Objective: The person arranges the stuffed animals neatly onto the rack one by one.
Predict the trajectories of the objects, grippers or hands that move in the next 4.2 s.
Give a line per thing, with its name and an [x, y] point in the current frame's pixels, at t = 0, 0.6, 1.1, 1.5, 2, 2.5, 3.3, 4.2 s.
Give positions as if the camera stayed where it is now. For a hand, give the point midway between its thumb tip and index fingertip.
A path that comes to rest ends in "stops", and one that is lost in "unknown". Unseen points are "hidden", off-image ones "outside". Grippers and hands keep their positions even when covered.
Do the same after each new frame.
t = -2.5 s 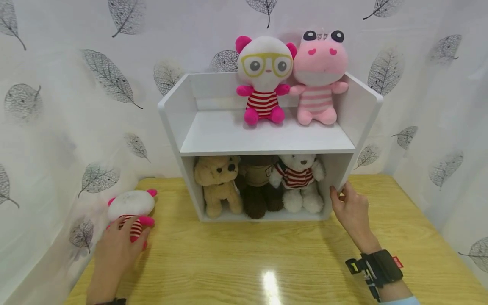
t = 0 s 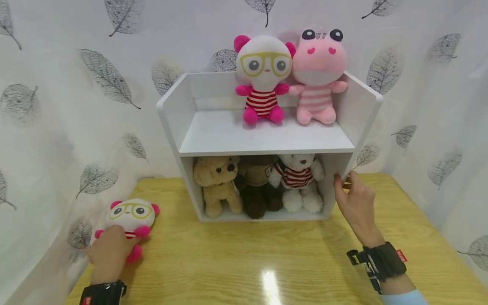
white and pink plush panda with yellow glasses: [128, 229] [122, 228] [123, 222] [134, 217] [158, 213] [183, 201] [197, 147] [206, 85]
left hand: [130, 241] [114, 239] [121, 236] [130, 231] [152, 226] [175, 216] [193, 168] [202, 105]

